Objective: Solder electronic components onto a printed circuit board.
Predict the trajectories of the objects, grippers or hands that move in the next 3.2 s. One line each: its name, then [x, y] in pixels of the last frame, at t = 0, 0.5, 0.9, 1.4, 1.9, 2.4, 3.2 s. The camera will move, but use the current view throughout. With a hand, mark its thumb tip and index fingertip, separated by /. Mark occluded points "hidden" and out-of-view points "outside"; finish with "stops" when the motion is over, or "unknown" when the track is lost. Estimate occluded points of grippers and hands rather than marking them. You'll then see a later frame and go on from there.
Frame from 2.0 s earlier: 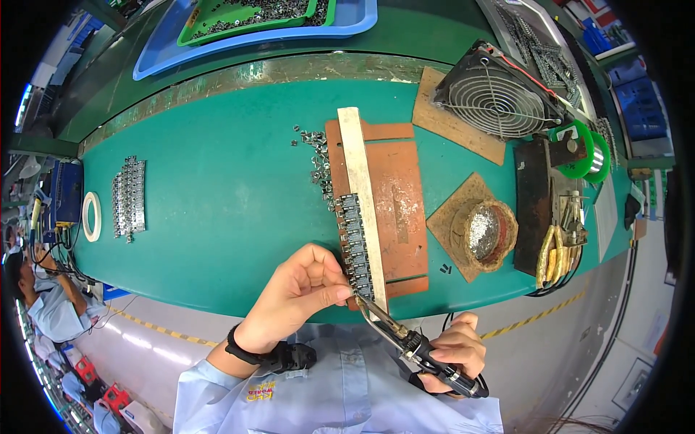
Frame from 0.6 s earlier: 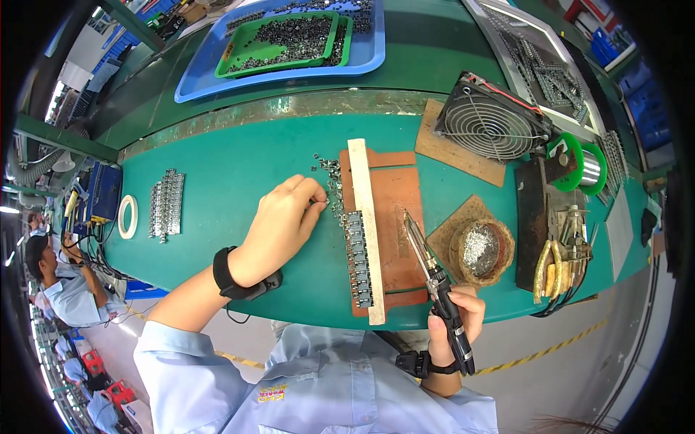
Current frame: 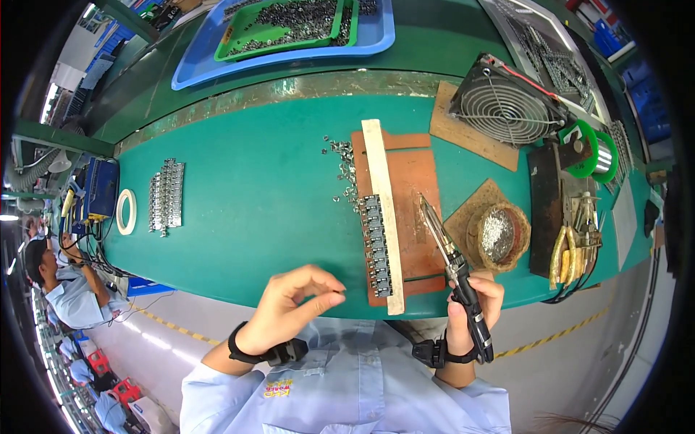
black soldering iron: [458, 275] [456, 275] [455, 275] [454, 275] [458, 276] [439, 347] [434, 347]
small metal connector: [343, 292] [366, 297] [374, 296] stops
left hand: [336, 296]/[339, 285] [358, 298]/[360, 292] [368, 296]/[363, 273] stops
right hand: [446, 303]/[472, 280] [444, 306]/[470, 282] [442, 307]/[468, 282] [442, 307]/[467, 282] [439, 309]/[471, 284] [431, 378]/[459, 354] [427, 376]/[452, 354]

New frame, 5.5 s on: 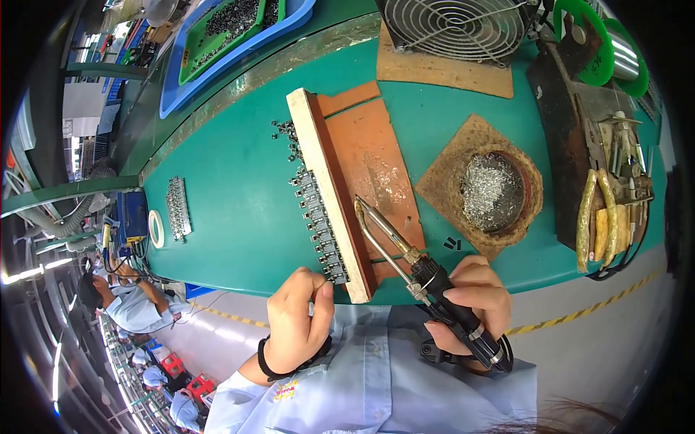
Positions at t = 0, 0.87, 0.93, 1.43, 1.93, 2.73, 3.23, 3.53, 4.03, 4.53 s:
black soldering iron: [430, 278] [434, 327] [426, 338] [415, 344] [417, 343] [430, 269] [404, 246] [416, 239] stops
circuit board strip with components: [320, 228] [320, 228] [320, 228] [320, 228] [320, 228] [320, 228] [326, 227] [333, 225] [333, 226] [298, 227]
left hand: [326, 286]/[323, 291] [291, 271]/[291, 272] [287, 264]/[286, 262] [285, 254]/[269, 239] unknown
right hand: [419, 328]/[451, 293] [425, 359]/[454, 336] [421, 369]/[446, 348] [410, 379]/[431, 357] [410, 374]/[430, 358] [405, 296]/[415, 285] [374, 274]/[383, 267] [389, 270]/[400, 262] stops

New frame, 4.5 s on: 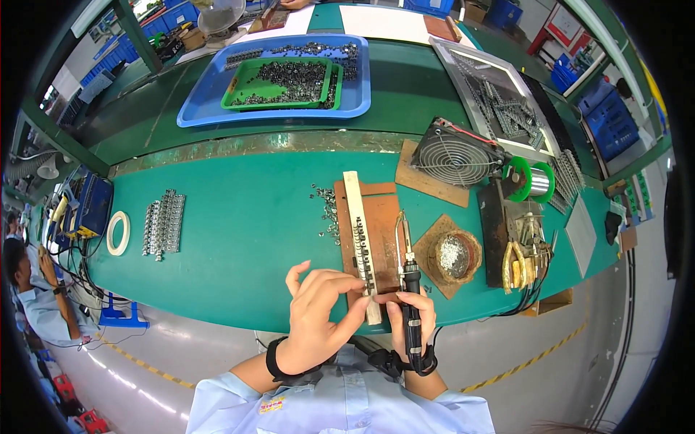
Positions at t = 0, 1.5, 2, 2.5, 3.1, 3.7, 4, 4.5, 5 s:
black soldering iron: [410, 283] [411, 282] [411, 282] [412, 282] [412, 282] [412, 283] [413, 282] [389, 278] [415, 279]
circuit board strip with components: [365, 257] [364, 250] [363, 252] [363, 253] [356, 273] [353, 273] [353, 273] [354, 272] [366, 271]
left hand: [364, 299]/[359, 288] [369, 288]/[362, 279] [368, 294]/[361, 282] [369, 298]/[361, 287] [354, 320]/[349, 309] [348, 306]/[349, 303] [343, 287]/[349, 291] [347, 291]/[348, 296] [367, 317]/[366, 299]
right hand: [388, 301]/[399, 295] [389, 301]/[400, 294] [389, 301]/[400, 294] [388, 301]/[400, 295] [389, 301]/[400, 296] [389, 302]/[401, 295] [388, 302]/[400, 296] [370, 301]/[376, 294] [384, 306]/[402, 295]

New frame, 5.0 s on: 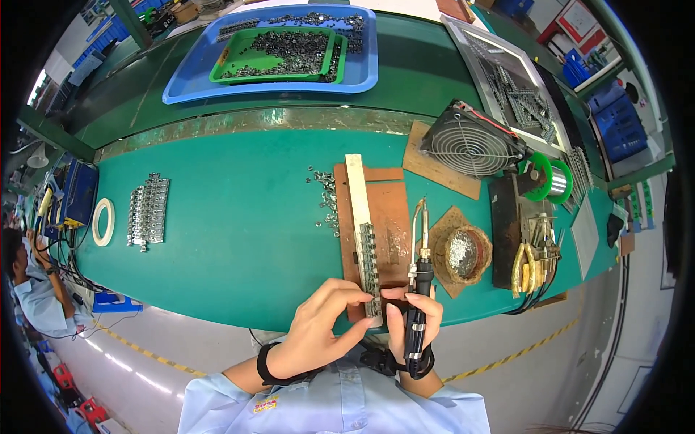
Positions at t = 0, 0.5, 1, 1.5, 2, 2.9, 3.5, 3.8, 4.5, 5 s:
black soldering iron: [422, 279] [428, 279] [425, 280] [420, 280] [435, 276] [471, 288] [480, 289] [485, 291] [482, 292] [477, 293]
circuit board strip with components: [369, 269] [374, 267] [367, 251] [347, 243] [343, 283] [377, 322] [384, 323] stops
left hand: [368, 318]/[368, 299] [372, 317]/[374, 301] [362, 300]/[357, 290] [335, 285]/[325, 271] [271, 276]/[287, 268] [312, 292]/[327, 291] [317, 298]/[332, 299] [318, 303]/[336, 302] [320, 302]/[335, 300] [325, 301]/[339, 294]
right hand: [386, 306]/[408, 296] [394, 305]/[415, 293] [395, 306]/[413, 296] [390, 303]/[407, 297] [399, 313]/[431, 288] [397, 363]/[459, 324] [416, 360]/[472, 316] [422, 360]/[476, 319] [412, 363]/[474, 325] [406, 369]/[469, 326]

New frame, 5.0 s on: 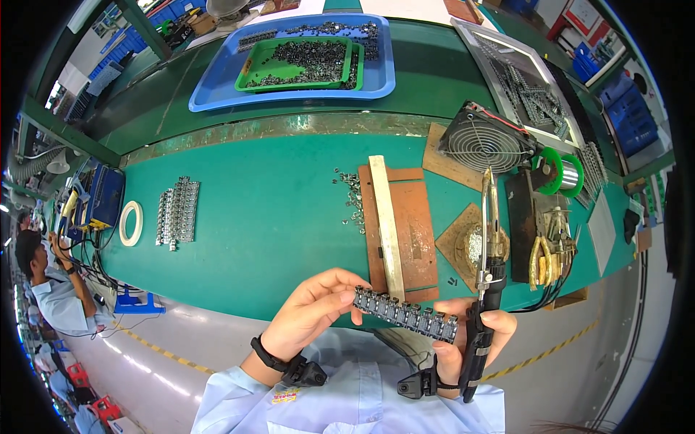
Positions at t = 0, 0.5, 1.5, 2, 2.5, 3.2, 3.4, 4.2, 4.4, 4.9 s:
black soldering iron: [493, 279] [486, 281] [468, 274] [465, 270] [466, 270] [471, 267] [473, 266] [439, 251] [442, 250] [439, 256]
circuit board strip with components: [406, 315] [405, 315] [408, 319] [406, 319] [407, 319] [414, 315] [414, 314] [394, 294] [381, 270] [381, 263]
left hand: [351, 292]/[365, 286] [355, 292]/[368, 286] [373, 318]/[381, 307] [374, 319]/[383, 307] [375, 319]/[383, 305] [370, 314]/[377, 302] [371, 314]/[376, 301] [381, 323]/[383, 321] [376, 299]/[377, 300] [374, 287]/[374, 289]
right hand: [427, 353]/[486, 311] [416, 357]/[479, 314] [418, 342]/[468, 302] [414, 332]/[460, 298] [414, 328]/[462, 292] unknown

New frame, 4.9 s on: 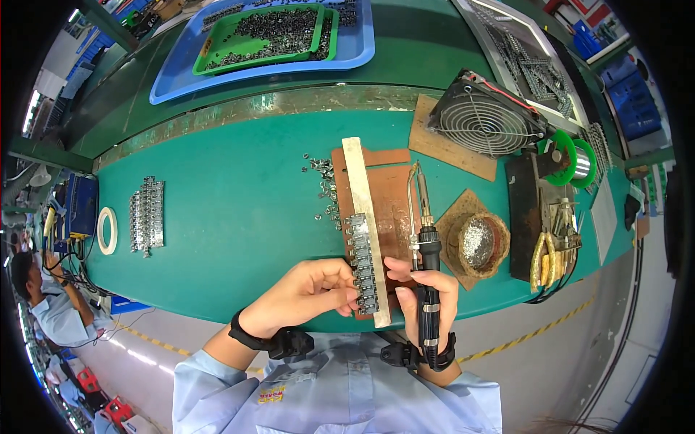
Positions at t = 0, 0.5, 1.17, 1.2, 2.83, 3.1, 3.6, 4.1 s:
black soldering iron: [429, 256] [419, 261] [403, 262] [403, 262] [418, 343] [423, 344] [421, 345] [476, 310]
right hand: [397, 289]/[415, 274] [391, 294]/[405, 281] [374, 293]/[388, 283] [375, 292]/[388, 283] [416, 371]/[427, 344] [420, 372]/[431, 345] [420, 377]/[429, 348] [456, 343]/[485, 321]

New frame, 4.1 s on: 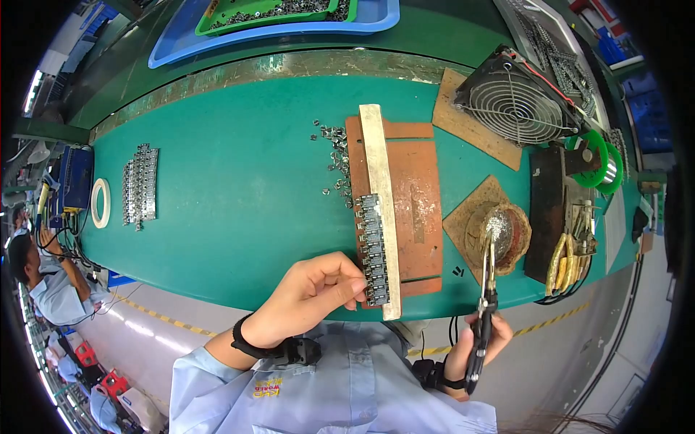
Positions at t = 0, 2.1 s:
black soldering iron: [486, 307] [435, 344]
right hand: [464, 342]/[495, 319] [428, 372]/[454, 347]

